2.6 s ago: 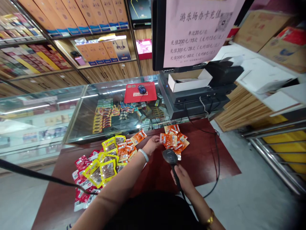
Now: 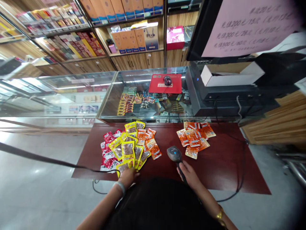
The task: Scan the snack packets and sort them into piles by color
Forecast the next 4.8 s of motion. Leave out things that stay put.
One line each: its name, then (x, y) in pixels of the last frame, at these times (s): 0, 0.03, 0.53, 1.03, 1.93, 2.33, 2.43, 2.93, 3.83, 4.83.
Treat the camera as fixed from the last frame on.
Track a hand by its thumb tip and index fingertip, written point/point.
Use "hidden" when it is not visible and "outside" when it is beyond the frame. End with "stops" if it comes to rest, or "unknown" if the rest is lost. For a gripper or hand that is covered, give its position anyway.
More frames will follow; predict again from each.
handheld barcode scanner: (175, 155) (175, 155) (173, 154) (176, 155) (188, 154) (192, 153) (193, 152) (180, 151) (190, 148) (181, 150)
orange snack packet: (153, 149) (153, 149) (153, 149) (160, 148) (179, 143) (188, 139) (193, 136) hidden hidden hidden
orange snack packet: hidden hidden hidden hidden (155, 141) (155, 141) (155, 141) (156, 141) (178, 143) (229, 153)
yellow snack packet: (128, 150) (128, 150) (131, 142) stops
yellow snack packet: (125, 167) (125, 166) (128, 158) (129, 158) (129, 158) (129, 158) (129, 158) (129, 158) hidden hidden
left hand: (138, 174)/(135, 177) (138, 173)/(135, 175) (146, 156)/(142, 160) (158, 150)/(157, 143) (175, 151)/(172, 145) (183, 147)/(182, 141) (184, 145)/(185, 138) (153, 145)/(151, 138) (176, 142)/(177, 141) (156, 135)/(156, 136)
right hand: (179, 163)/(178, 167) (179, 163)/(178, 167) (178, 163)/(177, 166) (181, 163)/(179, 166) (192, 164)/(188, 166) (197, 162)/(193, 164) (198, 162)/(193, 165) (184, 160)/(183, 164) (195, 157)/(191, 161) (185, 158)/(184, 163)

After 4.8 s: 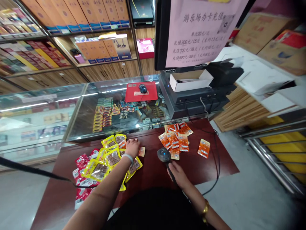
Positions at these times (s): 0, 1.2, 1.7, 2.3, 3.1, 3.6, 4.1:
handheld barcode scanner: (164, 156) (171, 155) (167, 156) (171, 157) (164, 157) (168, 157) (165, 159)
orange snack packet: (140, 151) (159, 148) (156, 146) (166, 138) hidden hidden hidden
orange snack packet: hidden (134, 145) (134, 145) (134, 145) (145, 149) (166, 145) (197, 138)
left hand: (139, 146)/(140, 146) (158, 150)/(155, 146) (155, 144)/(155, 145) (168, 140)/(168, 137) (144, 145)/(142, 143) unknown
right hand: (168, 163)/(169, 168) (176, 163)/(173, 165) (173, 163)/(172, 169) (176, 165)/(175, 168) (169, 164)/(168, 169) (174, 165)/(171, 168) (170, 166)/(170, 170)

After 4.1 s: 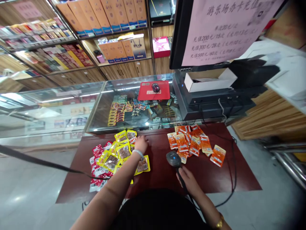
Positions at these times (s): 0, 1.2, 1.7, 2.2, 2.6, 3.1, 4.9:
orange snack packet: hidden hidden hidden hidden hidden (154, 142) (217, 157)
yellow snack packet: (124, 152) (124, 152) (124, 152) hidden hidden hidden (131, 157)

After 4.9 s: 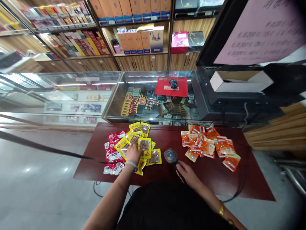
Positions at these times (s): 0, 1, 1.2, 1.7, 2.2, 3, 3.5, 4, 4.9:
handheld barcode scanner: hidden (182, 139) (182, 140) (174, 149) (177, 152) (184, 145) (186, 141) (180, 146) (187, 149)
yellow snack packet: (145, 148) (173, 131) stops
yellow snack packet: (154, 157) (154, 157) (154, 157) (154, 157) (156, 161) (171, 142) (181, 134) stops
yellow snack packet: hidden (151, 141) (151, 141) (151, 141) (151, 141) (151, 141) (151, 141) (157, 143) (185, 139)
left hand: (141, 149)/(137, 148) (170, 132)/(168, 132) (169, 134)/(167, 133) (151, 152)/(152, 149) (157, 155)/(157, 152) (166, 137)/(165, 139) (173, 132)/(172, 130) (153, 148)/(150, 144) (176, 143)/(177, 139)

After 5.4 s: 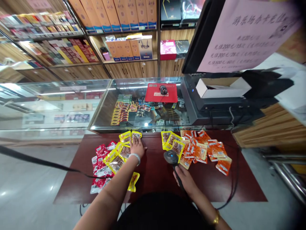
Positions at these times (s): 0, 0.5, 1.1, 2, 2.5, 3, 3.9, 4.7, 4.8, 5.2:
handheld barcode scanner: (171, 158) (171, 158) (177, 162) (174, 165) (169, 164) (176, 166) (188, 170) (172, 169) (172, 169) (175, 171)
yellow snack packet: (136, 137) (152, 146) (161, 151) (181, 163) (181, 163) (181, 163) (181, 163) hidden hidden hidden
yellow snack packet: (116, 163) (116, 163) (116, 163) (116, 163) (113, 159) (148, 154) (179, 153) stops
yellow snack packet: hidden hidden hidden hidden hidden hidden (137, 166) (134, 169) (135, 170) (146, 153)
left hand: (147, 146)/(139, 137) (151, 151)/(150, 144) unknown
right hand: (176, 166)/(176, 171) (175, 167)/(175, 172) (182, 171)/(180, 174) (178, 174)/(177, 177) (174, 173)/(173, 176) (180, 176)/(178, 179) (193, 180)/(189, 181) (177, 180)/(177, 184) (177, 180)/(177, 184) (180, 182)/(179, 185)

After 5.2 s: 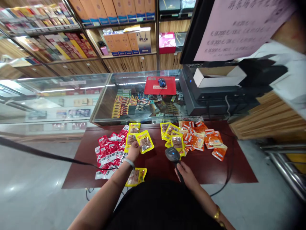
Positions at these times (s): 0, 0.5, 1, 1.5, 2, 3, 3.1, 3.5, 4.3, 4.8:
handheld barcode scanner: (173, 155) (176, 156) (183, 156) (177, 156) (177, 154) (175, 157) (179, 156) (187, 153) (162, 150) (168, 149)
yellow snack packet: (145, 142) (168, 140) (176, 140) (181, 138) stops
yellow snack packet: (136, 177) (136, 177) (136, 177) (136, 177) (143, 162) (168, 143) (170, 143) (176, 141) (190, 134) (190, 134)
yellow snack packet: (131, 140) (131, 140) (131, 140) (131, 140) (131, 140) (131, 140) (131, 140) (131, 140) (133, 141) (154, 146)
left hand: (142, 145)/(140, 146) (164, 141)/(164, 142) (176, 141)/(172, 140) (143, 167)/(145, 159) (145, 156)/(144, 155) (165, 137)/(163, 138) (168, 137)/(166, 138) unknown
right hand: (177, 164)/(176, 168) (181, 165)/(177, 164) (188, 165)/(183, 165) (182, 164)/(180, 166) (181, 162)/(180, 166) (181, 167)/(177, 167) (185, 165)/(180, 165) (191, 162)/(188, 164) (166, 158)/(166, 159) (173, 158)/(171, 161)

